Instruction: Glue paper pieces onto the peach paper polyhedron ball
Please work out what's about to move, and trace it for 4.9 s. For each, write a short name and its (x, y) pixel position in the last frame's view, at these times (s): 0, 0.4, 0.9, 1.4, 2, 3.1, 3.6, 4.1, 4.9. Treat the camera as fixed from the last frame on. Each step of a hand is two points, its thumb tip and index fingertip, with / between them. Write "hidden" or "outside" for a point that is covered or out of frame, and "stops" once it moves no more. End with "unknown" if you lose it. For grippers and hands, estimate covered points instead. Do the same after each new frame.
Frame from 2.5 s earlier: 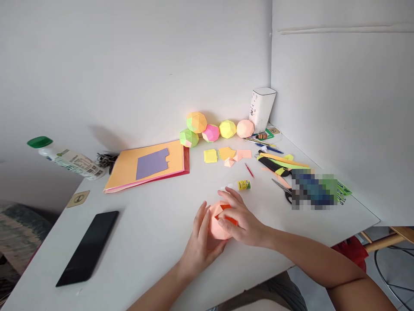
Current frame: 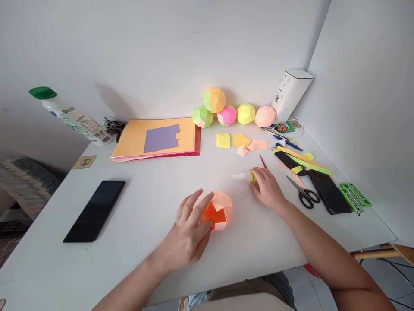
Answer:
peach paper polyhedron ball with an opening: (216, 211) (214, 205) (205, 204) (210, 205) (211, 207) (212, 206) (213, 206) stops
small glue bottle with yellow label: (250, 176) (256, 178) (253, 215) (243, 238) (236, 253) hidden (232, 259) (230, 259) (265, 194)
left hand: (204, 226)/(208, 232) (207, 219)/(212, 222) (207, 213)/(212, 218) (209, 216)/(216, 221) (212, 216)/(216, 224) (215, 218)/(217, 229) (215, 220)/(218, 230) (216, 220)/(217, 230) (214, 219)/(219, 226)
right hand: (252, 182)/(248, 172) (254, 183)/(256, 173) (255, 221)/(256, 208) (241, 243)/(241, 238) (236, 253)/(237, 260) unknown

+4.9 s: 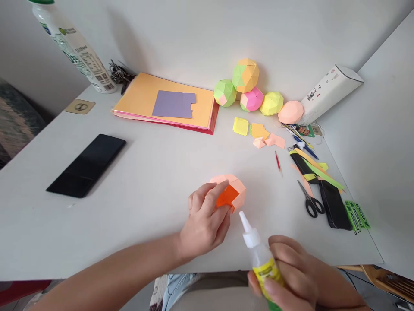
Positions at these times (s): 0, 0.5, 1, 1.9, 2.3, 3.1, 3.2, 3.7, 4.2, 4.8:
peach paper polyhedron ball with an opening: (227, 194) (227, 195) (227, 197) (230, 210) (229, 214) (229, 215) (231, 215) (231, 214) (227, 215) (227, 216)
small glue bottle with yellow label: (289, 197) (309, 172) (275, 174) stops
left hand: (224, 208)/(227, 216) (221, 210)/(228, 212) (217, 211)/(224, 215) (225, 227)/(232, 230) (229, 234)/(238, 232) (227, 234)/(238, 233) (224, 232)/(235, 235) (227, 229)/(234, 236) (224, 235)/(233, 239) (223, 233)/(232, 239)

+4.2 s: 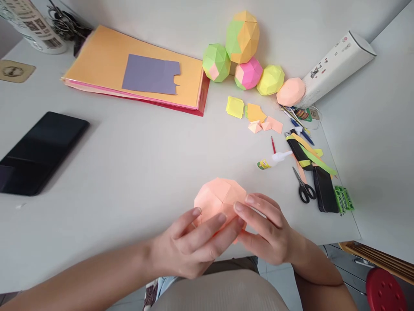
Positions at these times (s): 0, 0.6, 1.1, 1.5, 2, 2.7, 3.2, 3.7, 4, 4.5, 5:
peach paper polyhedron ball with an opening: (221, 208) (221, 210) (218, 207) (215, 209) (214, 209) (213, 202) (212, 190) (214, 185) (212, 185) (214, 180) (216, 182)
black-handled scissors: (303, 187) (303, 187) (303, 187) (303, 187) (303, 187) (303, 187) (303, 187) (303, 187) (303, 187) (303, 187) (295, 192)
left hand: (217, 229)/(227, 233) (217, 228)/(226, 233) (220, 227)/(228, 226) (222, 225)/(226, 225) (222, 227)/(228, 223) (218, 223)/(223, 223) (215, 210)/(221, 211) (213, 201)/(216, 207) (213, 199)/(218, 205) (209, 195)/(216, 203) (208, 197)/(216, 205)
right hand: (242, 225)/(230, 230) (239, 226)/(229, 232) (235, 220)/(233, 228) (240, 230)/(235, 234) (236, 224)/(232, 236) (232, 225)/(232, 224) (225, 212)/(217, 202) (225, 205)/(221, 197) (225, 203)/(219, 196) (302, 196)/(295, 183) (306, 207)/(295, 192)

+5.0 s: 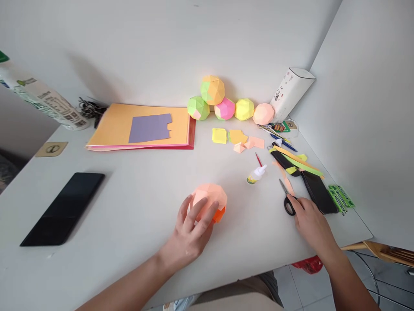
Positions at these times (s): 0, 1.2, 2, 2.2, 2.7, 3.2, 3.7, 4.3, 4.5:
peach paper polyhedron ball with an opening: (209, 204) (212, 205) (214, 208) (215, 208) (216, 212) stops
black-handled scissors: (289, 199) (262, 218) (256, 250) (237, 245) (237, 249) (238, 252) stops
left hand: (203, 219)/(211, 225) (206, 222)/(215, 223) (209, 225)/(219, 225) (210, 225)/(219, 226) (209, 225)/(217, 229) stops
right hand: (301, 211)/(288, 198) (271, 209)/(255, 220) (244, 237)/(232, 237) (237, 225)/(224, 227) (234, 229)/(222, 232) (236, 233)/(225, 238) stops

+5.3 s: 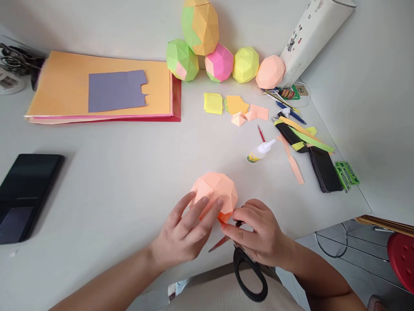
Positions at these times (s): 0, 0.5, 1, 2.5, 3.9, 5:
peach paper polyhedron ball with an opening: (214, 197) (214, 197) (214, 197) (216, 195) (211, 206) (209, 204)
black-handled scissors: (238, 247) (238, 248) (254, 253) (254, 250) (234, 231) (255, 222)
left hand: (207, 213)/(216, 217) (208, 212)/(217, 218) (206, 212)/(217, 219) (207, 211)/(220, 216) (213, 230)/(211, 184) (215, 232)/(209, 182)
right hand: (238, 225)/(223, 230) (239, 226)/(223, 230) (247, 231)/(232, 229) (236, 237)/(234, 232) (233, 219)/(227, 227) (240, 213)/(241, 219)

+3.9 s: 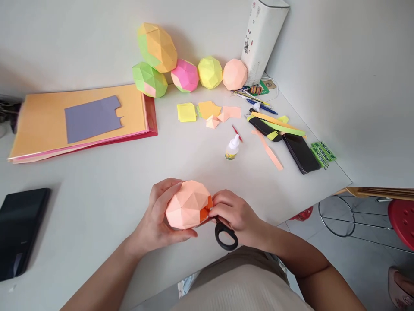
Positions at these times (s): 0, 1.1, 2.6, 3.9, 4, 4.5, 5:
peach paper polyhedron ball with an opening: (189, 205) (187, 204) (185, 217) (195, 212) (195, 211) (193, 207) (197, 199)
black-handled scissors: (218, 225) (233, 211) (241, 227) (237, 262) (237, 260) (231, 255) (228, 250)
left hand: (197, 227)/(183, 184) (199, 228)/(182, 183) (163, 237)/(184, 185) (183, 228)/(184, 244) (185, 228)/(185, 244) (179, 221)/(182, 242) (186, 212)/(186, 225)
right hand: (216, 213)/(210, 222) (219, 206)/(219, 211) (215, 222)/(212, 230) (212, 232)/(213, 240) (212, 232)/(211, 239) (208, 225)/(202, 231) (209, 221)/(203, 225)

